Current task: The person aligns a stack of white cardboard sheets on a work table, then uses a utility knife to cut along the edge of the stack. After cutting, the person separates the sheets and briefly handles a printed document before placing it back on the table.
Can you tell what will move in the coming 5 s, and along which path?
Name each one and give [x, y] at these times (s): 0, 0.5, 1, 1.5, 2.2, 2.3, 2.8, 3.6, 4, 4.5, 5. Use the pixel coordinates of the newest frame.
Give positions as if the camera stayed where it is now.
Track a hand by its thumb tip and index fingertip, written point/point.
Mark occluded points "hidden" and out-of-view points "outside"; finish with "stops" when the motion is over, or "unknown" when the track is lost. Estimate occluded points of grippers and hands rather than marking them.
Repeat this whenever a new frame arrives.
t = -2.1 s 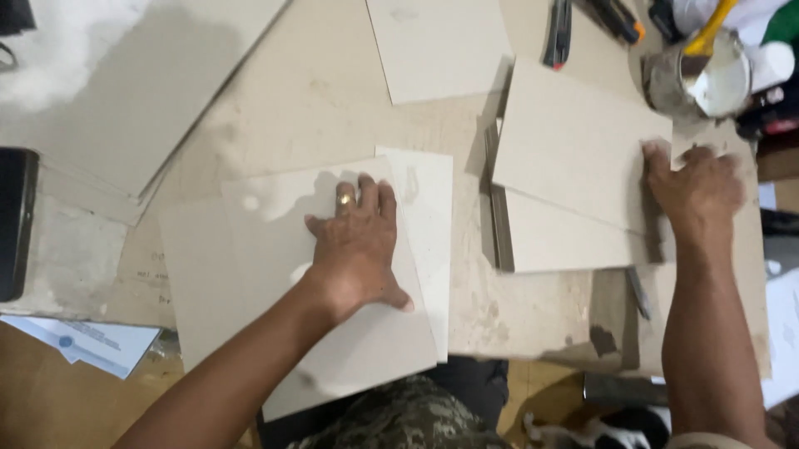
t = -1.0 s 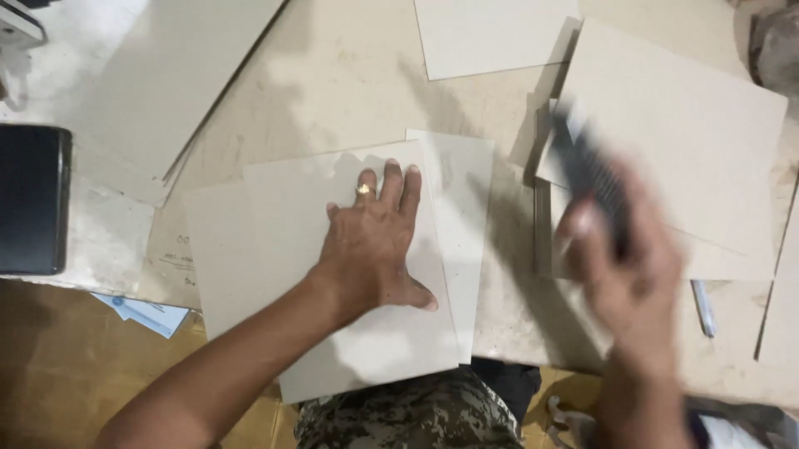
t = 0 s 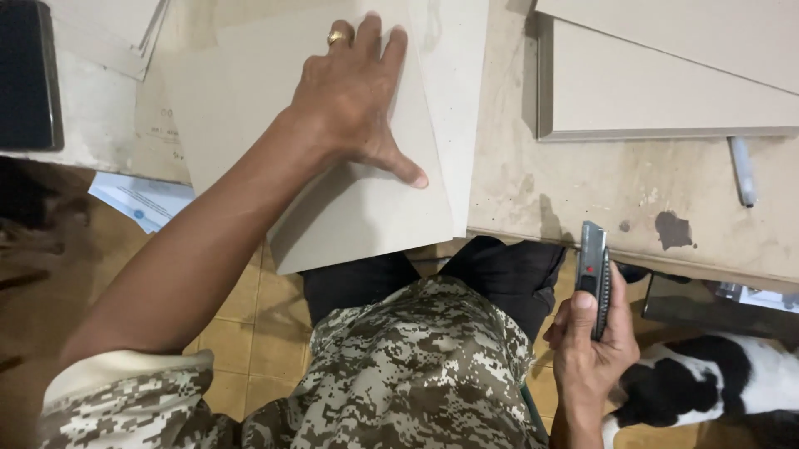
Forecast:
black utility knife: [593, 277] [537, 215] [450, 58] [424, 37] [429, 42] [427, 41] [418, 31] [446, 190] [457, 227] [463, 123] [422, 38]
right hand: [586, 295]/[609, 257] [527, 246]/[549, 202] [447, 87]/[466, 42] [428, 70]/[436, 17] [432, 64]/[442, 21] [430, 64]/[440, 22] [428, 58]/[430, 10] [455, 234]/[460, 182] [461, 282]/[471, 232] [467, 165]/[480, 118] [433, 69]/[434, 27]

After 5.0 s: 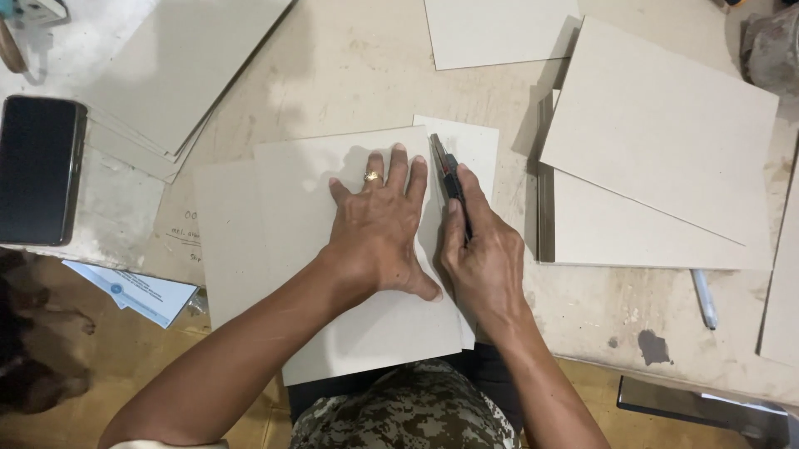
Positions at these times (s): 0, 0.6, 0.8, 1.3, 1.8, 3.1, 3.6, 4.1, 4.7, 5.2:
black utility knife: [449, 178] [442, 175] [441, 174] [464, 313] [473, 340] [439, 174] [459, 283] [469, 341] [461, 201] [443, 180]
right hand: [459, 207]/[461, 171] [453, 203]/[453, 167] [456, 206]/[451, 167] [473, 362]/[479, 310] [488, 403]/[495, 354] [448, 207]/[450, 167] [469, 323]/[469, 278] [475, 404]/[488, 351] [468, 234]/[472, 193] [453, 212]/[452, 172]

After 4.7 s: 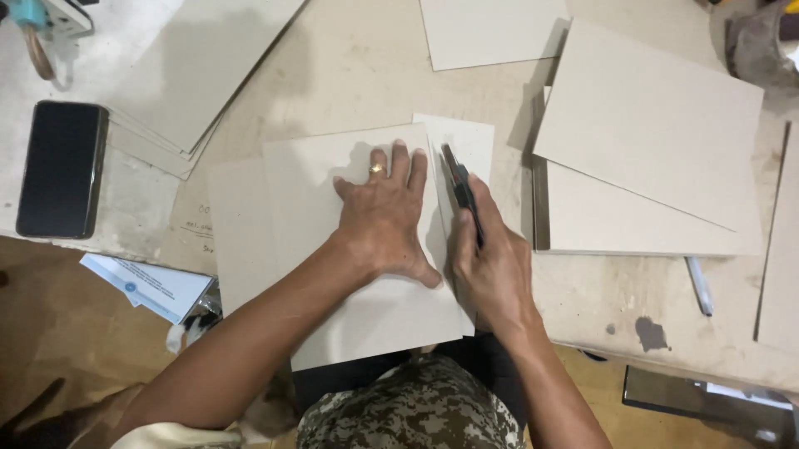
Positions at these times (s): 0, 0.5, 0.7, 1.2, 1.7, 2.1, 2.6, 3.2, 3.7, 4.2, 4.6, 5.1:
black utility knife: [461, 187] [443, 168] [437, 163] [456, 279] [482, 336] [469, 208] [444, 169] [443, 170] [438, 165] [448, 246] [464, 323] [501, 286]
right hand: [467, 218]/[471, 179] [453, 197]/[452, 161] [447, 192]/[447, 156] [466, 322]/[470, 275] [493, 379]/[501, 330] [473, 238]/[477, 198] [454, 197]/[454, 160] [453, 199]/[455, 161] [445, 196]/[448, 159] [461, 283]/[457, 242] [471, 381]/[480, 327] [502, 320]/[515, 279]

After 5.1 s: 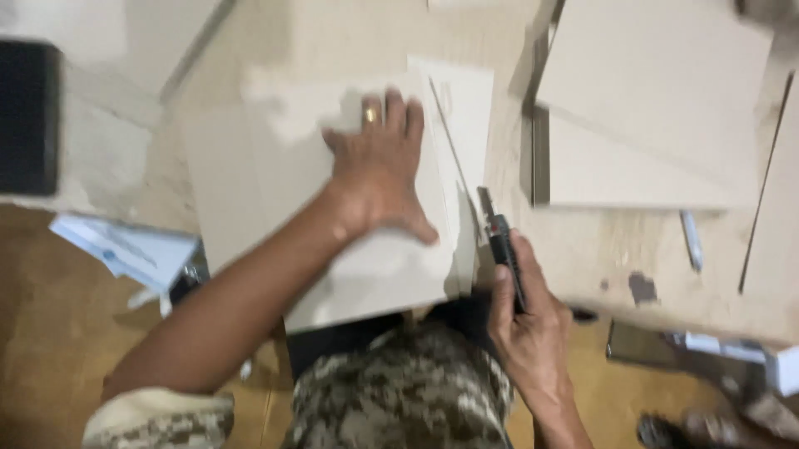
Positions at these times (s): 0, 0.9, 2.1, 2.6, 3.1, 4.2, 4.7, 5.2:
black utility knife: [502, 246] [654, 328] hidden hidden hidden [771, 311] hidden hidden
plain cardboard sheet: [350, 197] [350, 197] [350, 197] [350, 197] [350, 197] [561, 252] [724, 275] [766, 207]
plain cardboard sheet: [228, 185] [228, 185] [228, 185] [228, 185] [228, 185] [228, 185] [228, 185] [323, 196]
thin cardboard sliver: [456, 160] hidden [754, 282] [754, 282] [754, 282] [754, 282] hidden hidden
left hand: [438, 251]/[415, 108] [439, 245]/[415, 153] unknown
right hand: [503, 279]/[517, 238] [617, 312]/[662, 296] unknown

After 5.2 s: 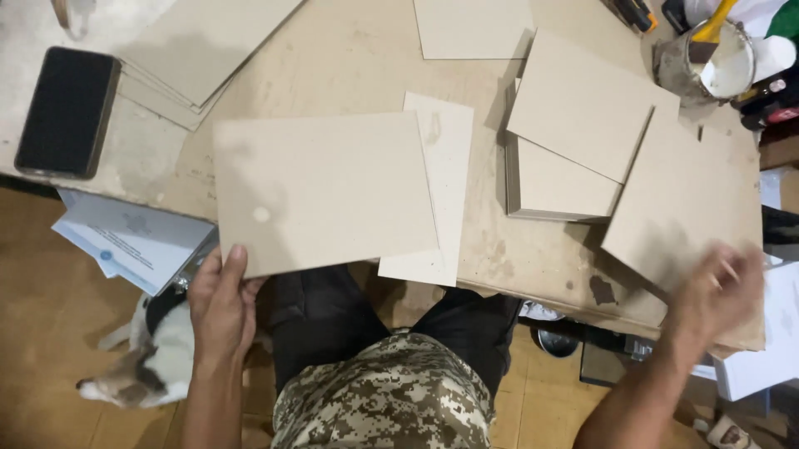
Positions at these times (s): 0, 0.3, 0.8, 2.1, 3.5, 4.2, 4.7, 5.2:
plain cardboard sheet: [687, 212] [666, 205] stops
plain cardboard sheet: [325, 192] [243, 167] [206, 150] [288, 142] [238, 92] [226, 125] [243, 119] [316, 251]
cardboard sheet with arrow mark: [474, 27] [474, 27] outside [330, 104] [278, 81] [271, 110] [280, 109] [349, 229]
left hand: [240, 249]/[243, 232] [203, 274]/[195, 252] [206, 283]/[180, 260] [271, 239]/[243, 197] [195, 130]/[177, 105] [178, 113]/[138, 72] [193, 128]/[153, 94] [279, 232]/[211, 178]
right hand: [723, 249]/[754, 245] [529, 66]/[532, 59] [466, 17]/outside [404, 227]/[417, 182] [367, 120]/[365, 126] [369, 117]/[359, 99] [375, 127]/[373, 116] [423, 232]/[461, 250]

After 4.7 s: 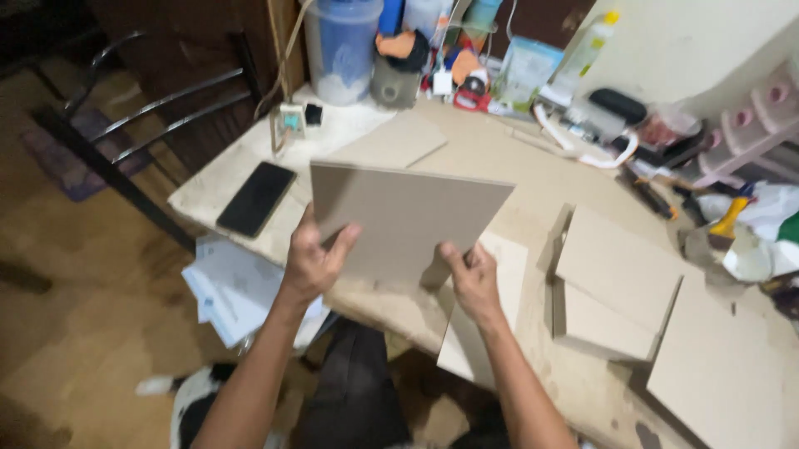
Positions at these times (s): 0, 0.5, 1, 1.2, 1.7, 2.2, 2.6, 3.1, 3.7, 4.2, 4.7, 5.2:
plain cardboard sheet: [402, 224] [437, 315] [476, 352] [479, 352] [478, 351] [474, 349] [475, 349] [475, 350] [473, 348] [473, 349] [472, 346] [455, 299]
cardboard sheet with arrow mark: [402, 224] [437, 315] [476, 352] [479, 352] [478, 351] [474, 349] [475, 349] [475, 350] [473, 348] [473, 349] [472, 346] [455, 299]
left hand: [357, 224]/[342, 201] [388, 304]/[352, 257] [433, 346]/[402, 294] [436, 347]/[407, 294] [436, 343]/[408, 292] [433, 343]/[405, 292] [432, 342]/[404, 292] [432, 342]/[403, 292] [431, 340]/[403, 290] [430, 341]/[402, 291] [430, 333]/[399, 284] [413, 281]/[387, 245]
right hand: [455, 251]/[452, 244] [485, 337]/[516, 361] [519, 379]/[529, 394] [519, 380]/[545, 402] [518, 381]/[531, 401] [516, 381]/[529, 400] [516, 380]/[534, 403] [515, 381]/[530, 402] [516, 379]/[521, 393] [517, 382]/[520, 392] [514, 374]/[513, 371] [496, 294]/[496, 290]

